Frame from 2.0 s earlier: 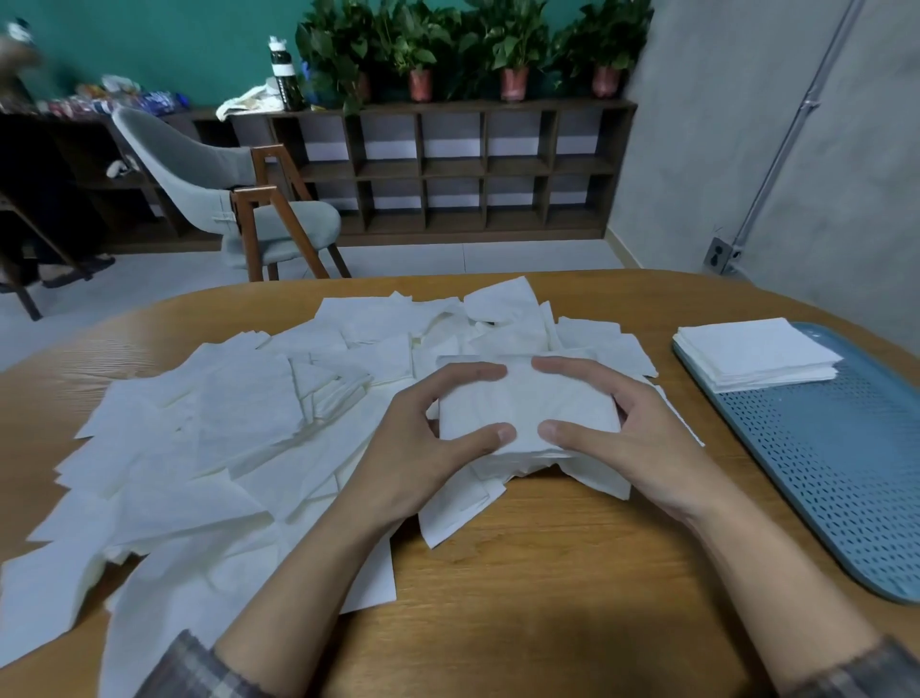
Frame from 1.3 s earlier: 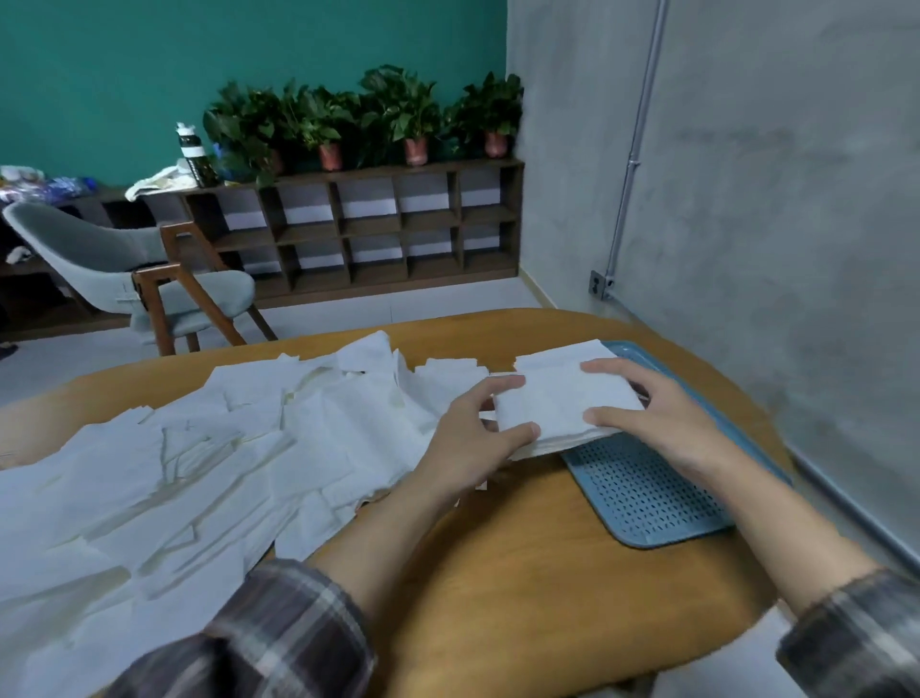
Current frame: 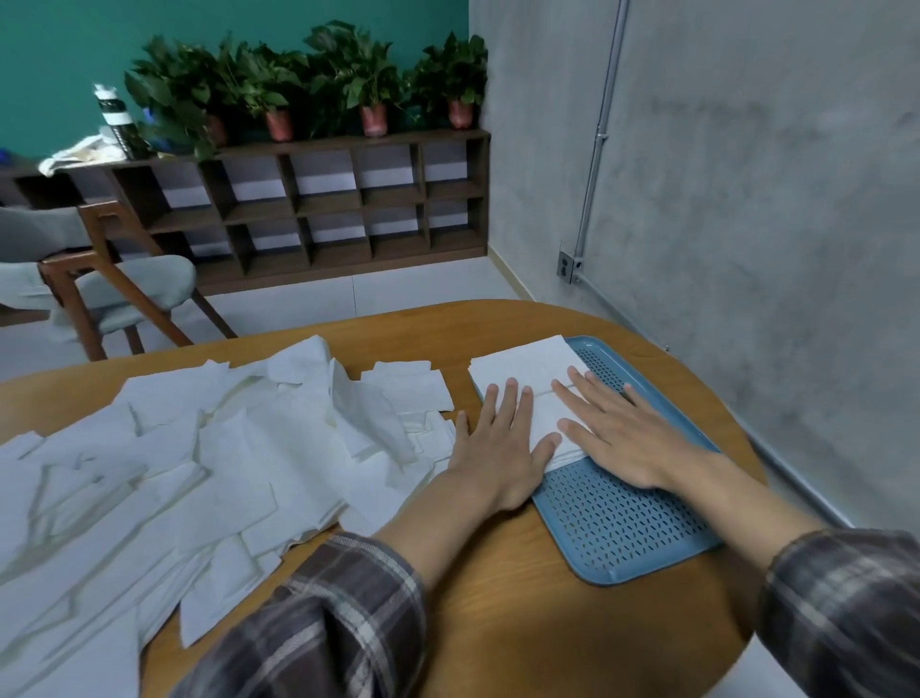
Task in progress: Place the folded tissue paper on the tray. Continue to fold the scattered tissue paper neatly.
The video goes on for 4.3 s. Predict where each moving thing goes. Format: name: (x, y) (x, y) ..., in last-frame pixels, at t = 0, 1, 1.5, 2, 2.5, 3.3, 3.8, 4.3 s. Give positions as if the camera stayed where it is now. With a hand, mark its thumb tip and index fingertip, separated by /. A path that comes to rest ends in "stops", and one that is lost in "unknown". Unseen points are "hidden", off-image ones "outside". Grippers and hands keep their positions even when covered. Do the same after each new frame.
thick stack of folded white tissues: (551, 420) (534, 432) stops
thin bunch of white tissues: hidden (354, 413) (286, 493) (252, 519) (251, 525) (271, 517) (308, 473) (275, 517)
left hand: (554, 430)/(526, 382) (257, 487)/(273, 462) (239, 484)/(235, 449) (241, 486)/(235, 465) (238, 479)/(234, 466) (256, 486)/(237, 453) (316, 606)/(316, 593) (254, 501)/(273, 501)
right hand: (563, 420)/(556, 375) (373, 442)/(362, 427) (276, 459)/(282, 467) (273, 478)/(285, 427) (282, 491)/(276, 458) (296, 487)/(282, 471) (335, 456)/(307, 449) (303, 480)/(297, 485)

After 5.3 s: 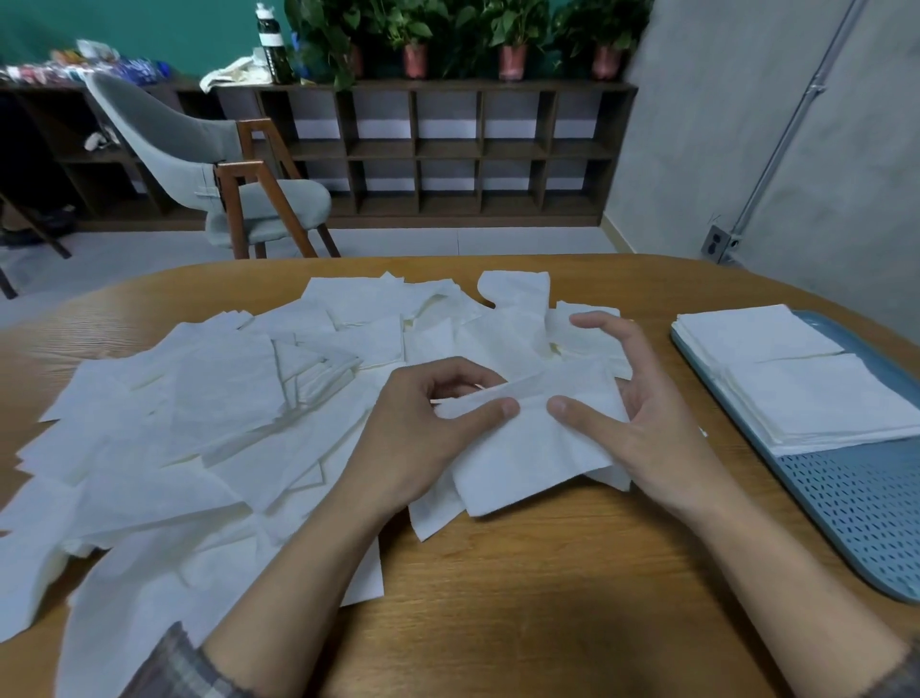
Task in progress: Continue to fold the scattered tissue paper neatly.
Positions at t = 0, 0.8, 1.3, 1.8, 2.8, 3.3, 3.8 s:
thin bunch of white tissues: (532, 435) (597, 361) (599, 358) (568, 383) (536, 423) (540, 408) (584, 369)
left hand: (514, 400)/(506, 390) (549, 444)/(519, 404) (541, 427)/(542, 424) (510, 378)/(525, 373) (513, 396)/(512, 386) (500, 382)/(499, 365) (548, 465)/(541, 423)
right hand: (549, 406)/(567, 324) (623, 358)/(608, 338) (622, 357)/(602, 334) (556, 397)/(549, 381) (536, 406)/(552, 322) (561, 399)/(559, 340) (598, 367)/(588, 344)

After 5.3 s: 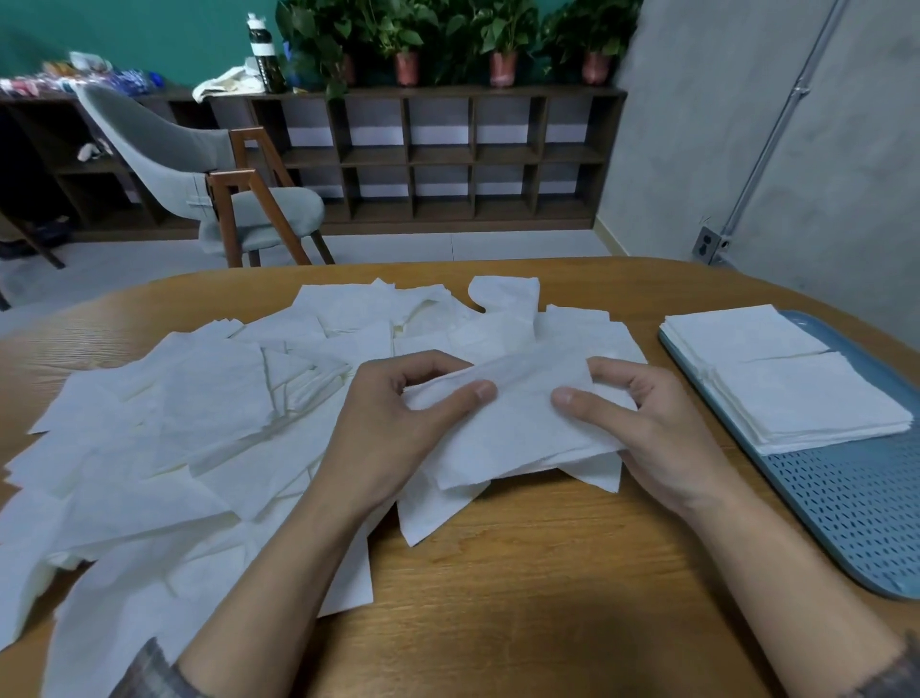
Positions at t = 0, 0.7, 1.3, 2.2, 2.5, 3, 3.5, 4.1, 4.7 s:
thin bunch of white tissues: (520, 414) (530, 421) (573, 376) (566, 366) (531, 402) (534, 403) (523, 440) (530, 412) (578, 367)
left hand: (491, 384)/(488, 389) (511, 393)/(495, 354) (522, 446)/(509, 407) (495, 391)/(501, 407) (510, 390)/(509, 371) (479, 381)/(458, 346) (501, 420)/(514, 412) (483, 378)/(478, 358) (521, 465)/(519, 441)
right hand: (561, 395)/(544, 374) (554, 396)/(586, 295) (593, 375)/(573, 352) (581, 369)/(560, 343) (534, 417)/(530, 409) (570, 381)/(560, 382) (542, 421)/(521, 373) (551, 390)/(575, 309) (598, 370)/(582, 338)

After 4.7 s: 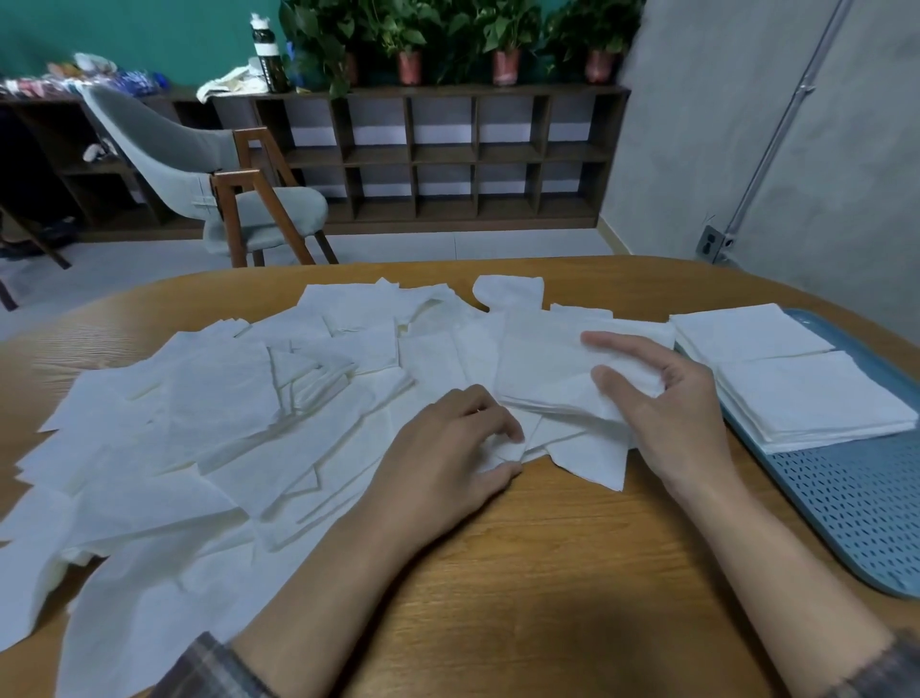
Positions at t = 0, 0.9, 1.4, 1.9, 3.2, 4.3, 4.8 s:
thin bunch of white tissues: (582, 366) (579, 364) (567, 379) (532, 407) (572, 374) (532, 394) (534, 410)
left hand: (525, 463)/(524, 439) (495, 386)/(505, 401) (529, 419)/(510, 358) (504, 397)/(492, 360) (533, 460)/(531, 440) (487, 384)/(468, 354) (499, 398)/(496, 378)
right hand: (602, 368)/(586, 337) (598, 366)/(575, 340) (585, 364)/(577, 359) (545, 401)/(552, 329) (588, 375)/(571, 348) (572, 371)/(566, 357) (546, 399)/(565, 306)

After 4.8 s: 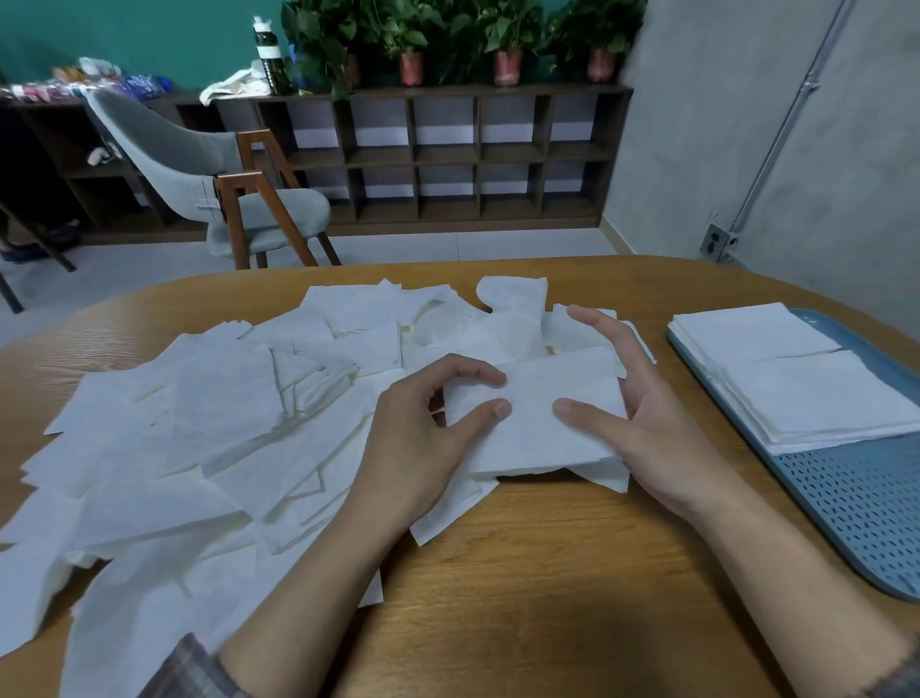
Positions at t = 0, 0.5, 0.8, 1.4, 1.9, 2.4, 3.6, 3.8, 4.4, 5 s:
thin bunch of white tissues: (538, 412) (543, 394) (587, 363) (579, 367) (548, 409) (532, 408) (581, 372) (583, 372) (539, 409) (523, 414)
left hand: (503, 400)/(499, 379) (498, 388)/(469, 323) (529, 457)/(525, 423) (511, 433)/(523, 434) (458, 358)/(478, 377) (491, 383)/(468, 344) (535, 466)/(532, 438) (528, 439)/(526, 441) (466, 364)/(487, 367) (472, 375)/(479, 349)
right hand: (550, 400)/(569, 306) (565, 400)/(549, 361) (608, 368)/(590, 335) (602, 370)/(578, 341) (621, 338)/(560, 356) (558, 401)/(547, 343) (594, 374)/(580, 348) (599, 373)/(579, 349) (613, 347)/(559, 357) (552, 398)/(539, 352)

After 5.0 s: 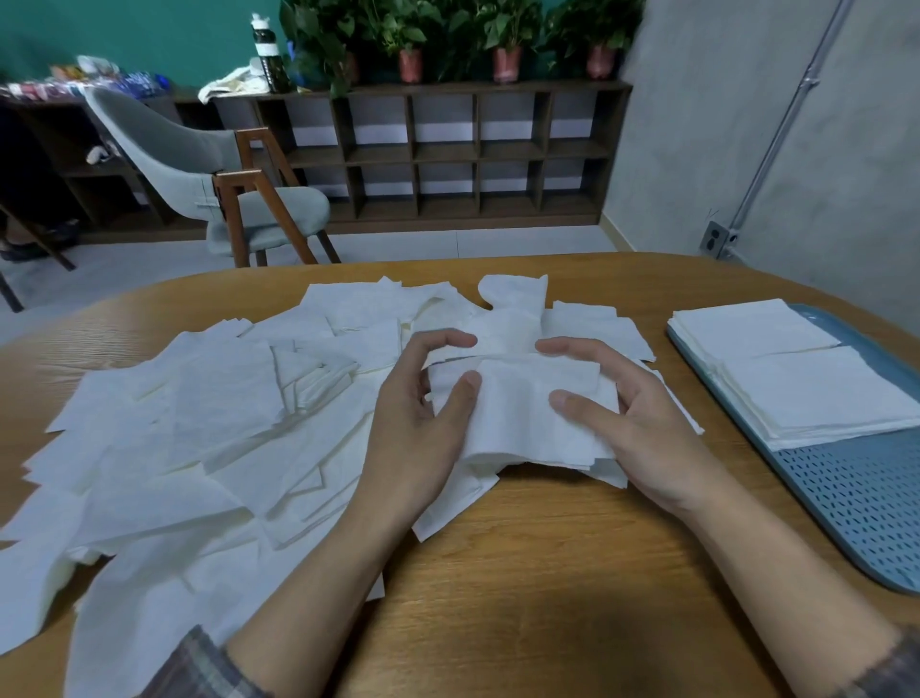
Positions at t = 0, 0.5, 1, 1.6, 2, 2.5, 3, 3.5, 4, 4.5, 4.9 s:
thin bunch of white tissues: (523, 410) (529, 404) (528, 405) (533, 406) (533, 388) (589, 362) (578, 371) (579, 371) (583, 373) (560, 391) (539, 400)
left hand: (472, 371)/(479, 345) (505, 391)/(502, 370) (511, 398)/(500, 382) (518, 399)/(513, 374) (499, 381)/(471, 323) (573, 472)/(584, 459) (596, 496)/(584, 463) (552, 421)/(554, 424) (494, 369)/(499, 372) (537, 412)/(516, 342) (497, 386)/(501, 384)
right hand: (552, 394)/(539, 348) (555, 397)/(568, 304) (548, 392)/(572, 298) (545, 391)/(580, 288) (565, 392)/(549, 338) (606, 363)/(593, 333) (597, 370)/(579, 346) (602, 374)/(577, 344) (601, 374)/(576, 348) (575, 364)/(569, 364) (563, 392)/(550, 349)

